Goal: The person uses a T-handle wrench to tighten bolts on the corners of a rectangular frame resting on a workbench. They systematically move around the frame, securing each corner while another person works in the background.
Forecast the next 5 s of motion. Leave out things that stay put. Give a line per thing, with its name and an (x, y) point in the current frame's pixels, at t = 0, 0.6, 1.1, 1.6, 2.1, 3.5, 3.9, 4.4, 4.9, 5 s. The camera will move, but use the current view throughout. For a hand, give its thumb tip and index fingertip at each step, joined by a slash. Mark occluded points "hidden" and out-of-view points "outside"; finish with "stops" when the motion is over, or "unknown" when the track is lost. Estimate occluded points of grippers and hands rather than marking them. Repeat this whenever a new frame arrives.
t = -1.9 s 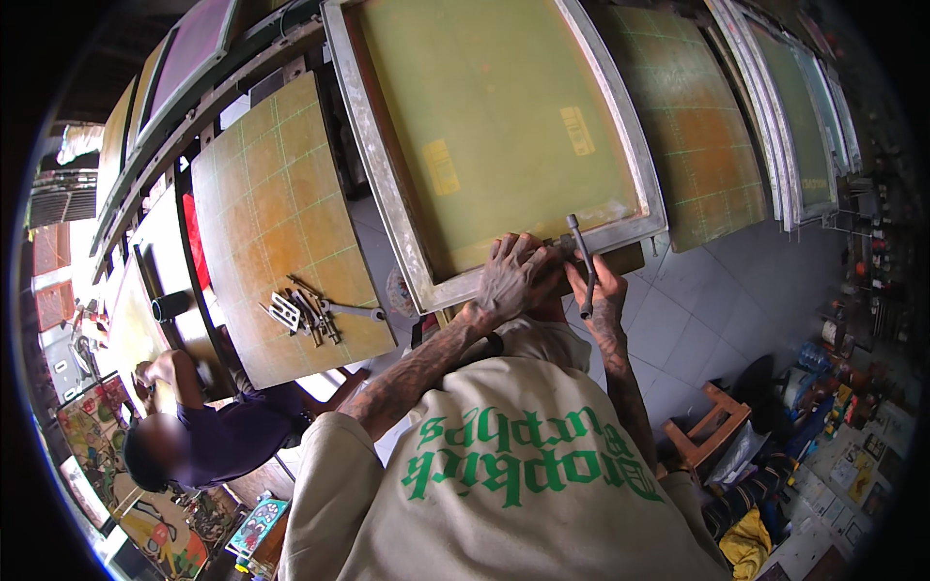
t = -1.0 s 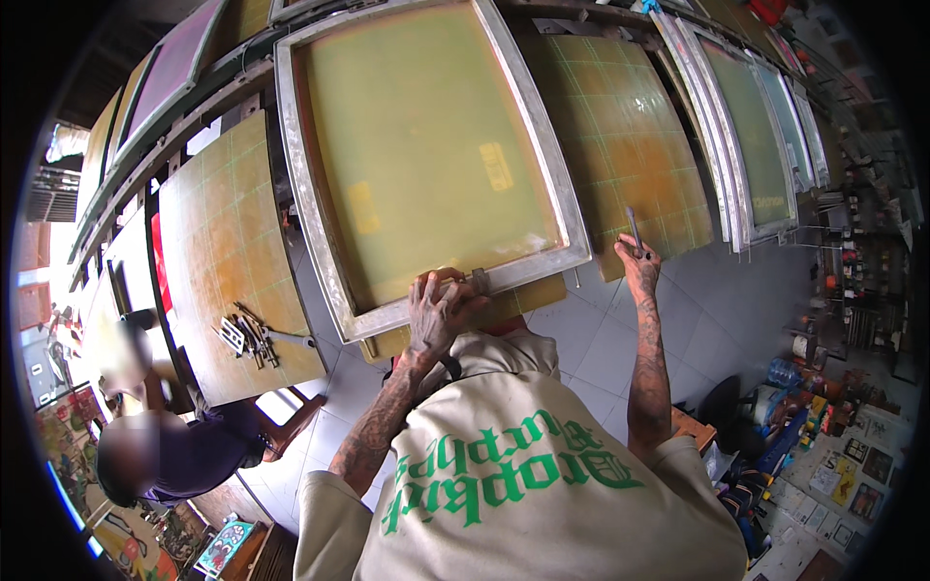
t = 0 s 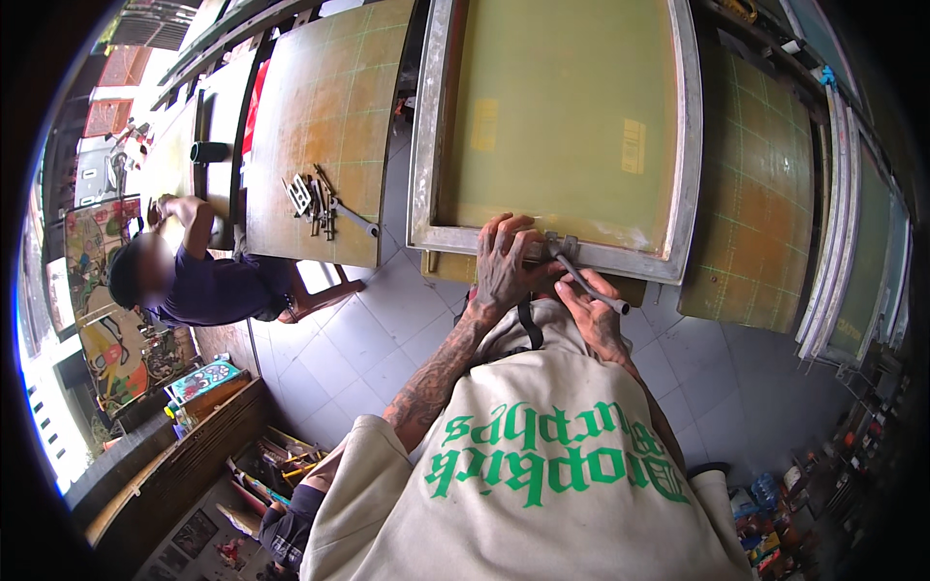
Y-shaped metal socket wrench: (584, 282) (590, 274) (594, 275) (596, 280) (446, 189) (756, 300) (748, 297) (724, 282) (665, 260) (618, 255)
slotted metal bracket: (555, 251) (559, 252) (557, 252) (542, 264) (397, 214) (298, 210) stops
left hand: (562, 265)/(543, 235) (551, 267)/(546, 251) (555, 264)/(543, 251) (498, 233)/(485, 228) (320, 224)/(315, 234) (286, 215)/(277, 224) (333, 210)/(327, 202) (405, 199)/(401, 187) (600, 255)/(597, 259) (586, 251)/(582, 258)
right hand: (564, 286)/(568, 286) (565, 279)/(576, 281) (564, 280)/(577, 283) (556, 288)/(567, 278) (424, 225)/(427, 209) (754, 286)/(749, 284) (736, 279)/(738, 279) (713, 277)/(715, 282) (629, 261)/(635, 257) (585, 262)/(593, 254)

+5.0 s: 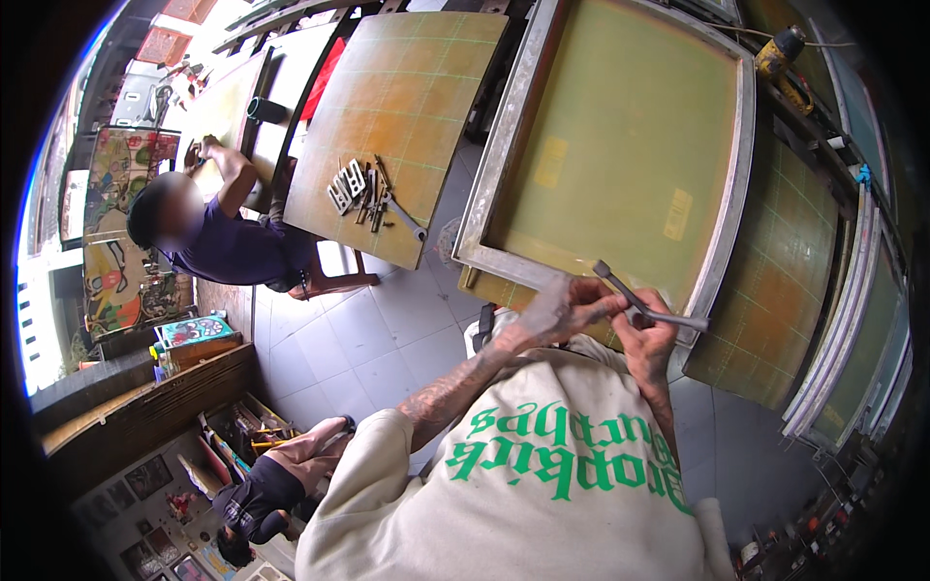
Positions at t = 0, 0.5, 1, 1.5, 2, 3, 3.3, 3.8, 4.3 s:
Y-shaped metal socket wrench: (645, 311) (616, 313) (623, 316) (586, 307) (586, 307) (542, 349) (544, 352) (599, 357) (578, 351)
left hand: (621, 302)/(613, 308) (449, 236)/(453, 236) (374, 224)/(368, 235) (479, 221)/(467, 210) (510, 225)/(489, 203) (541, 265)/(547, 226) (540, 271)/(559, 238) stops
right hand: (615, 311)/(623, 305) (591, 311)/(593, 316) (613, 318)/(614, 317) (583, 313)/(597, 308) (581, 315)/(594, 310) (534, 338)/(550, 322) (538, 340)/(557, 324) (588, 346)/(608, 337) (576, 338)/(590, 326)

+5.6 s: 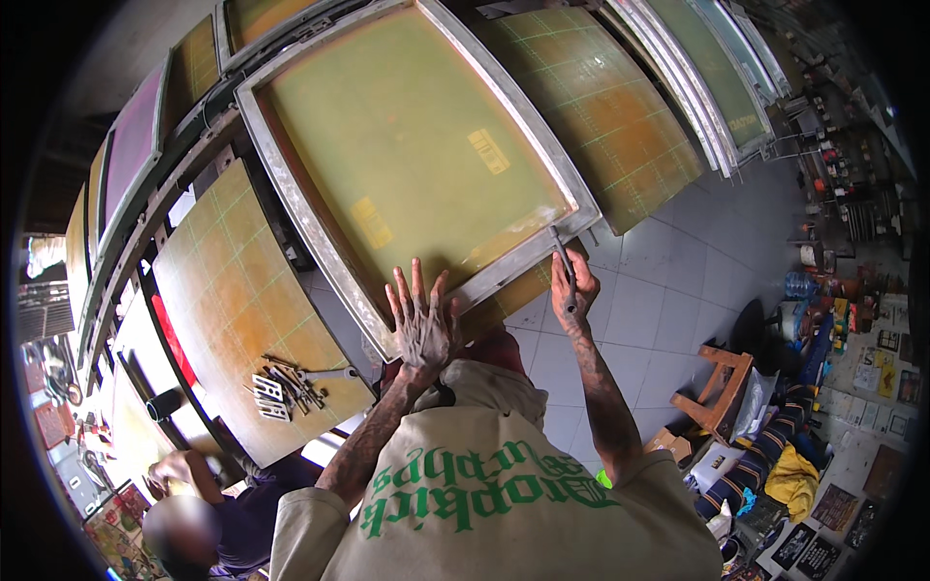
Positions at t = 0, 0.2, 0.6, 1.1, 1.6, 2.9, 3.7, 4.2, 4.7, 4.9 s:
Y-shaped metal socket wrench: (568, 267) (567, 263) (561, 256) (592, 236) (611, 221) (491, 322) (520, 297) (517, 287) (555, 256) (571, 244)
left hand: (451, 303)/(441, 272) (451, 303)/(442, 272) (452, 305)/(440, 273) (455, 307)/(443, 274) (458, 308)/(445, 276) (423, 432)/(424, 420) (277, 368)/(271, 365) (275, 345)/(266, 339) (344, 305)/(318, 283) (379, 293)/(351, 269)
right hand: (556, 257)/(563, 253) (553, 254)/(563, 253) (549, 250)/(560, 248) (583, 227)/(589, 229) (599, 212)/(600, 218) (477, 320)/(484, 336) (501, 287)/(512, 281) (502, 280)/(512, 282) (542, 251)/(549, 254) (559, 240)/(566, 243)

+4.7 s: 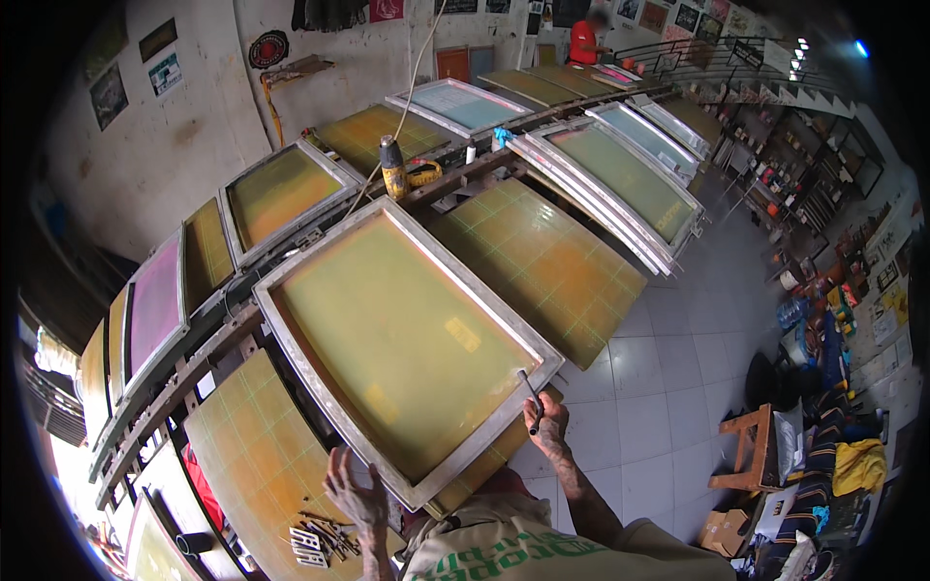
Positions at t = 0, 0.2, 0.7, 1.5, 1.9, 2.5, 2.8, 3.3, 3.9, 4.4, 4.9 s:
Y-shaped metal socket wrench: (538, 404) (549, 390) (564, 372) (563, 385) (561, 383) (566, 362) (498, 380) (476, 360) (489, 287) (485, 286) (488, 279)
left hand: (369, 470)/(346, 453) (397, 459)/(371, 442) (403, 460)/(370, 444) (395, 455)/(368, 445) (390, 438)/(367, 430) (414, 424)/(396, 416) (468, 387)/(472, 389) (364, 451)/(372, 448) (322, 501)/(317, 505) (324, 504)/(319, 506) (320, 511)/(308, 513)
right hand: (526, 403)/(532, 403) (538, 390)/(545, 391) (555, 370)/(563, 369) (548, 380)/(559, 372) (549, 380)/(561, 379) (542, 358)/(552, 358) (483, 387)/(487, 387) (468, 348)/(456, 361) (483, 274)/(472, 270) (484, 264)/(457, 276) (486, 258)/(460, 266)

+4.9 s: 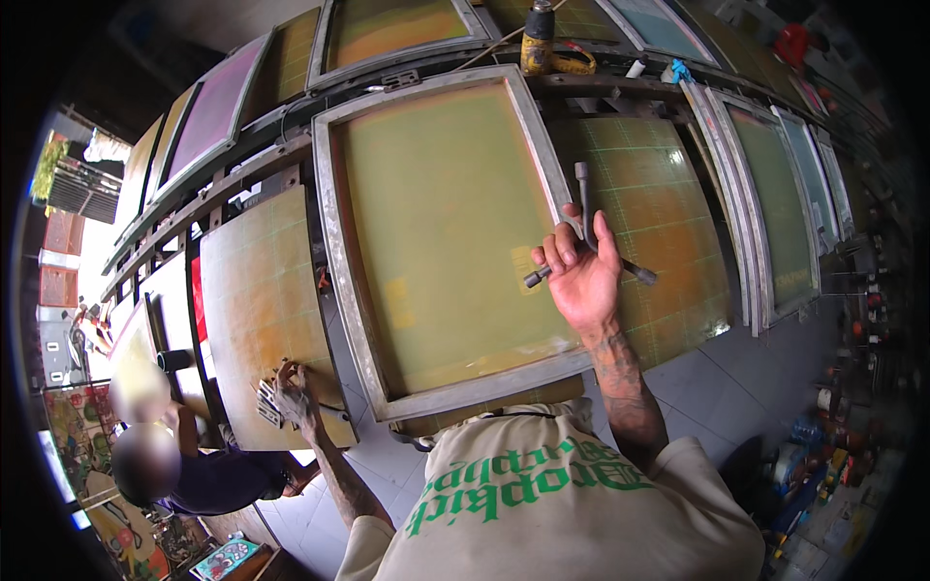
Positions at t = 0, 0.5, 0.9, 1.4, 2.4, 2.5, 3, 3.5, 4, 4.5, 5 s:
Y-shaped metal socket wrench: (589, 244) (578, 255) (506, 261) (477, 137) (406, 64) (402, 66) (415, 57) (412, 62) (408, 64) (410, 63) (416, 64)
left hand: (299, 369)/(287, 365) (294, 356)/(264, 355) (446, 314)/(436, 290) (446, 165)/(446, 163) (414, 83)/(414, 80) (415, 84)/(416, 82) (419, 91)/(415, 81) (415, 92)/(412, 82) (406, 93)/(404, 81) (414, 90)/(412, 81) (417, 93)/(414, 82)
right hand: (602, 216)/(564, 208) (573, 228)/(554, 248) (498, 246)/(480, 270) (453, 144)/(454, 153) (413, 37)/(418, 44) (401, 42)/(421, 47) (409, 71)/(426, 74) (404, 79)/(408, 75) (409, 79)/(412, 76) (410, 77)/(420, 71) (409, 79)/(415, 58)

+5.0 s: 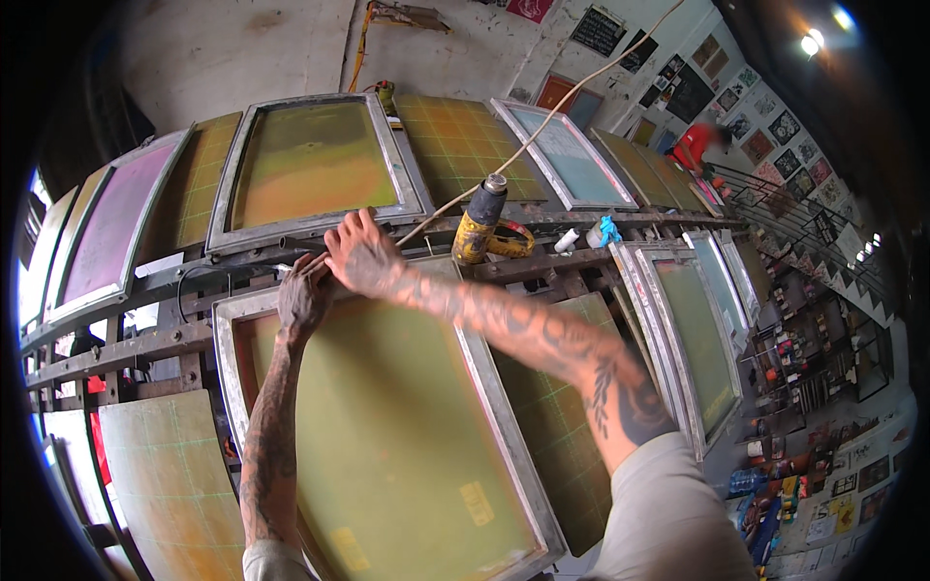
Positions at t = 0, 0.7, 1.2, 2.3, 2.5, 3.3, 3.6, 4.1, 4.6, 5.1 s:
Y-shaped metal socket wrench: (331, 245) (306, 243) (328, 240) (324, 229) (323, 257) (301, 257) (303, 250) (308, 261) (319, 246) (313, 246)
left hand: (327, 279)/(324, 261) (314, 289)/(311, 272) (321, 282)/(319, 265) (336, 274)/(325, 258) (314, 283)/(304, 263) (319, 279)/(313, 263) (325, 276)/(315, 272) (328, 273)/(325, 263) (324, 278)/(315, 258) (310, 281)/(311, 258)
right hand: (321, 266)/(330, 235) (297, 222)/(335, 233) (299, 260)/(311, 229) (331, 254)/(328, 247) (293, 265)/(301, 200) (298, 274)/(286, 266) (298, 272)/(307, 268) (312, 244)/(296, 234) (315, 254)/(322, 257) (313, 257)/(318, 260)

